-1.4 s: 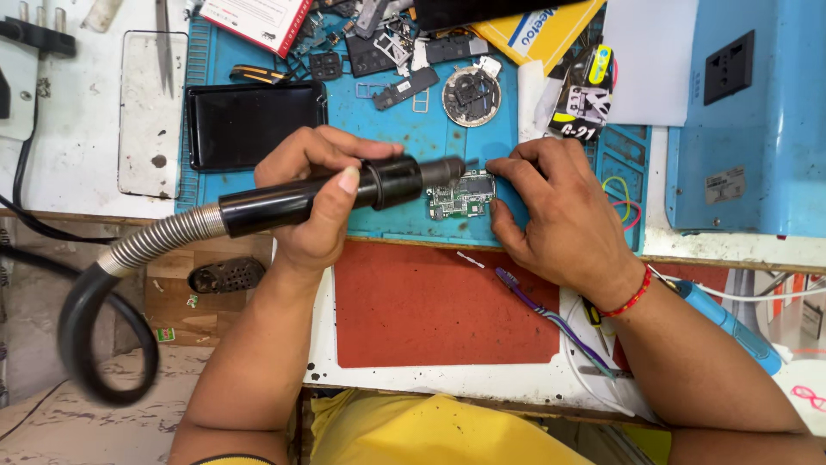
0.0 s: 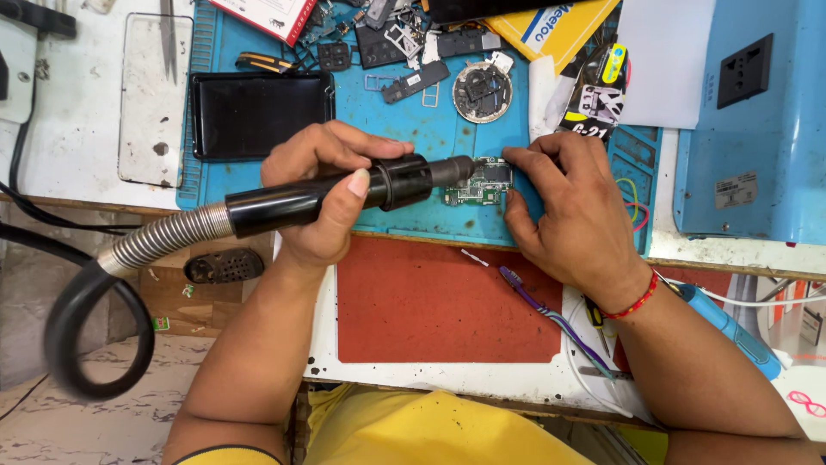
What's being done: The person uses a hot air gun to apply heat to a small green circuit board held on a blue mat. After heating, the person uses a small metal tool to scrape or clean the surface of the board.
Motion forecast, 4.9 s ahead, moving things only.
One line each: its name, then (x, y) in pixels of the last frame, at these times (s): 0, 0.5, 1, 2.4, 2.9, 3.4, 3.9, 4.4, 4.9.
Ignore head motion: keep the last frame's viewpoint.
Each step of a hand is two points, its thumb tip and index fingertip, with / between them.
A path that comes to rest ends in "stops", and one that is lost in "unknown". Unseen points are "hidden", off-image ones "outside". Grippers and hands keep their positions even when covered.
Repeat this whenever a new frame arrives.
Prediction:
black hot air gun with hose: (316, 199) (307, 193) (303, 198) (325, 202) (300, 187) (308, 196) (310, 190) (302, 189) (309, 182)
left hand: (360, 176)/(355, 171) (359, 175)/(360, 173) (361, 173)/(359, 173) (368, 167)/(365, 167) (352, 176)/(355, 179) (350, 170)/(354, 179) (358, 169)/(354, 175) stops

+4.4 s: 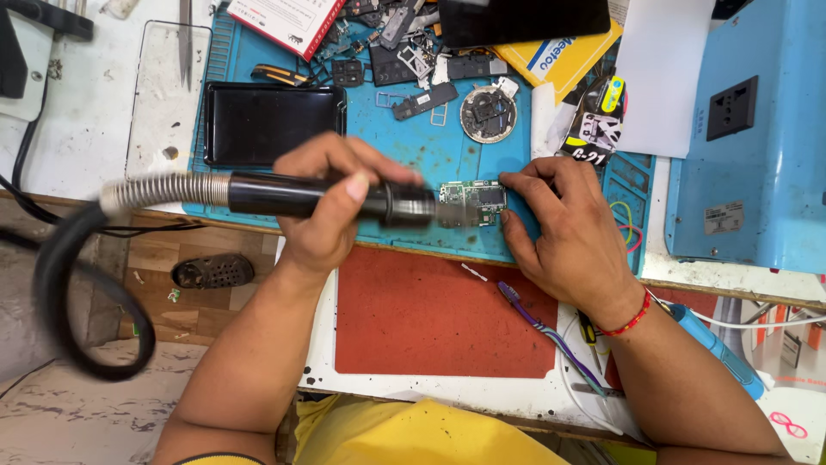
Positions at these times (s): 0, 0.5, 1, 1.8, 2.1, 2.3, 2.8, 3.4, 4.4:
left hand: (362, 174)/(359, 187) (367, 176)/(364, 181) (362, 169)/(360, 176) (368, 171)/(367, 170) (367, 174)/(363, 178) (370, 181)/(365, 183) (373, 180)/(370, 176) (380, 184)/(374, 185) (371, 180)/(369, 185)

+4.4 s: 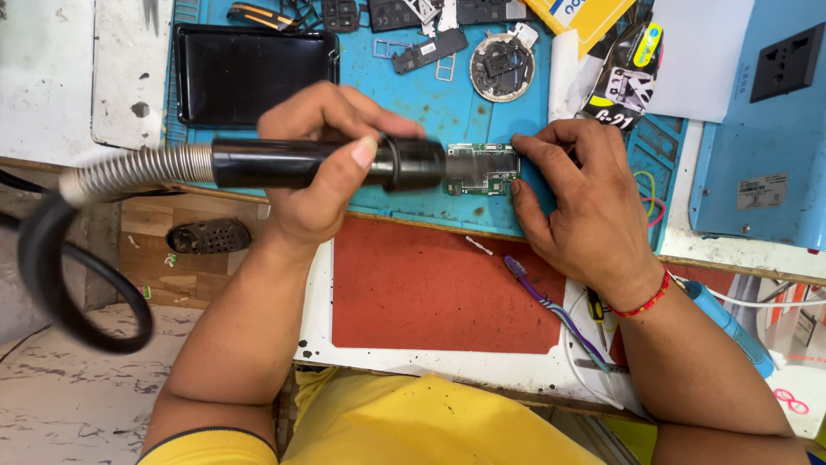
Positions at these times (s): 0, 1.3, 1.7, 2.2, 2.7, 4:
left hand: (368, 148)/(366, 153) (347, 146)/(349, 150) (348, 150)/(349, 151) (347, 152)/(350, 156) (359, 161)/(357, 167) (342, 137)/(340, 158)
right hand: (516, 186)/(518, 141) (527, 193)/(532, 146) (526, 196)/(529, 151) (528, 196)/(530, 148) (520, 195)/(522, 150) (524, 202)/(529, 153)

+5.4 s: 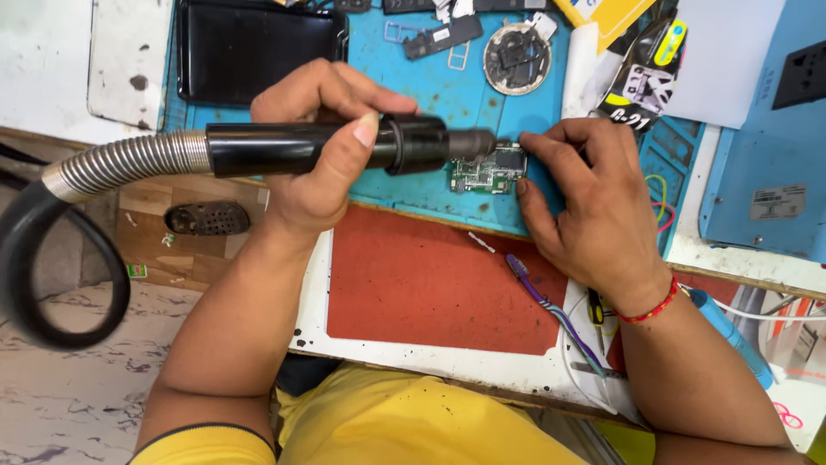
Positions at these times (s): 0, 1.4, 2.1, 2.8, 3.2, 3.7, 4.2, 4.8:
left hand: (375, 127)/(362, 134) (369, 126)/(362, 133) (364, 126)/(360, 131) (360, 126)/(355, 129) (365, 134)/(360, 135) (369, 145)/(370, 149) (357, 115)/(354, 127) (359, 118)/(357, 126)

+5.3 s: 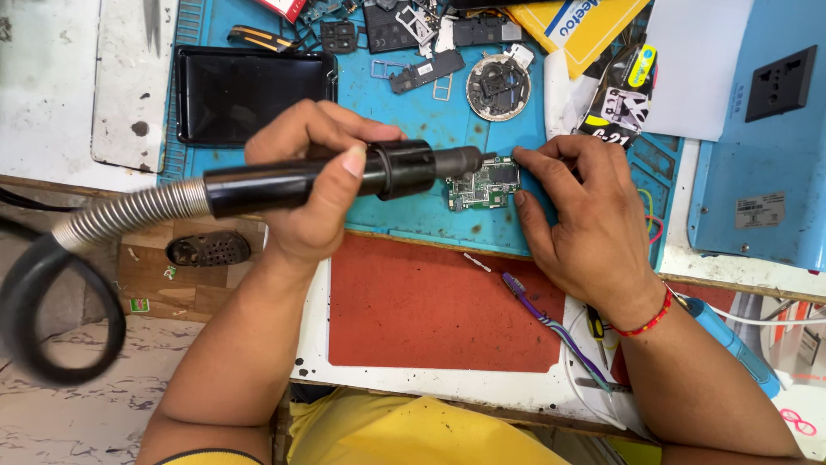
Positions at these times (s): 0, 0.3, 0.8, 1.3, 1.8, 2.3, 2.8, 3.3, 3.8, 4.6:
black hot air gun with hose: (303, 182) (309, 195) (306, 192) (300, 181) (312, 213) (306, 193) (297, 192) (305, 192) (301, 201) (300, 188)
left hand: (357, 163)/(354, 170) (363, 171)/(361, 173) (361, 162)/(355, 161) (359, 168)/(354, 172) (372, 193)/(367, 189) (357, 167)/(354, 167) stops

